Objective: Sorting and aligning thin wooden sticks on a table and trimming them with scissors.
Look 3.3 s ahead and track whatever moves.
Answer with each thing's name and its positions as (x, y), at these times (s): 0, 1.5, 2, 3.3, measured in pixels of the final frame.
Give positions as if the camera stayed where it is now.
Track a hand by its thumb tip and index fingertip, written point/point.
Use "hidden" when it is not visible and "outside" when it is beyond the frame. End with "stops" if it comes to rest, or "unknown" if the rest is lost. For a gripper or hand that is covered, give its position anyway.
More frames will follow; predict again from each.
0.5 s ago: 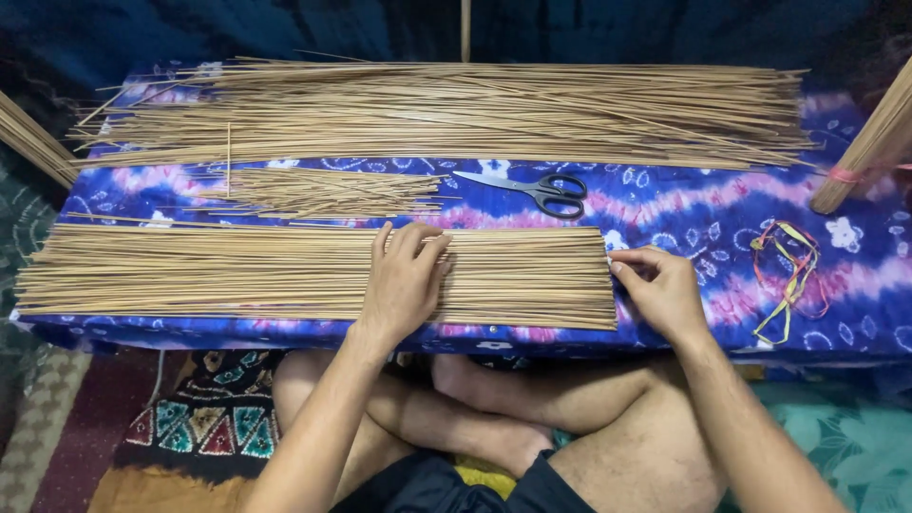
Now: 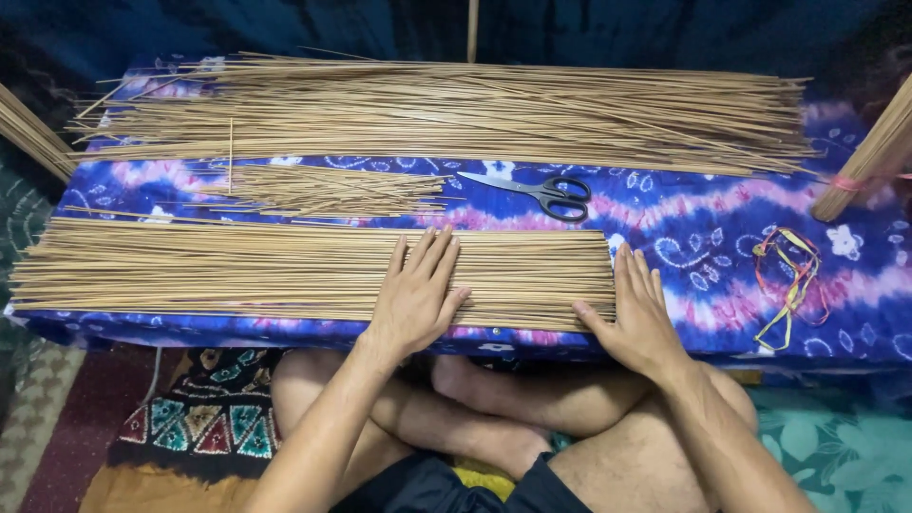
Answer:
left hand: (471, 290)/(456, 241) (307, 185)/(321, 183) (320, 209)/(325, 185) (365, 182)/(367, 165)
right hand: (573, 305)/(619, 252) (446, 205)/(450, 175) (442, 233)/(451, 220) (408, 279)/(428, 229)

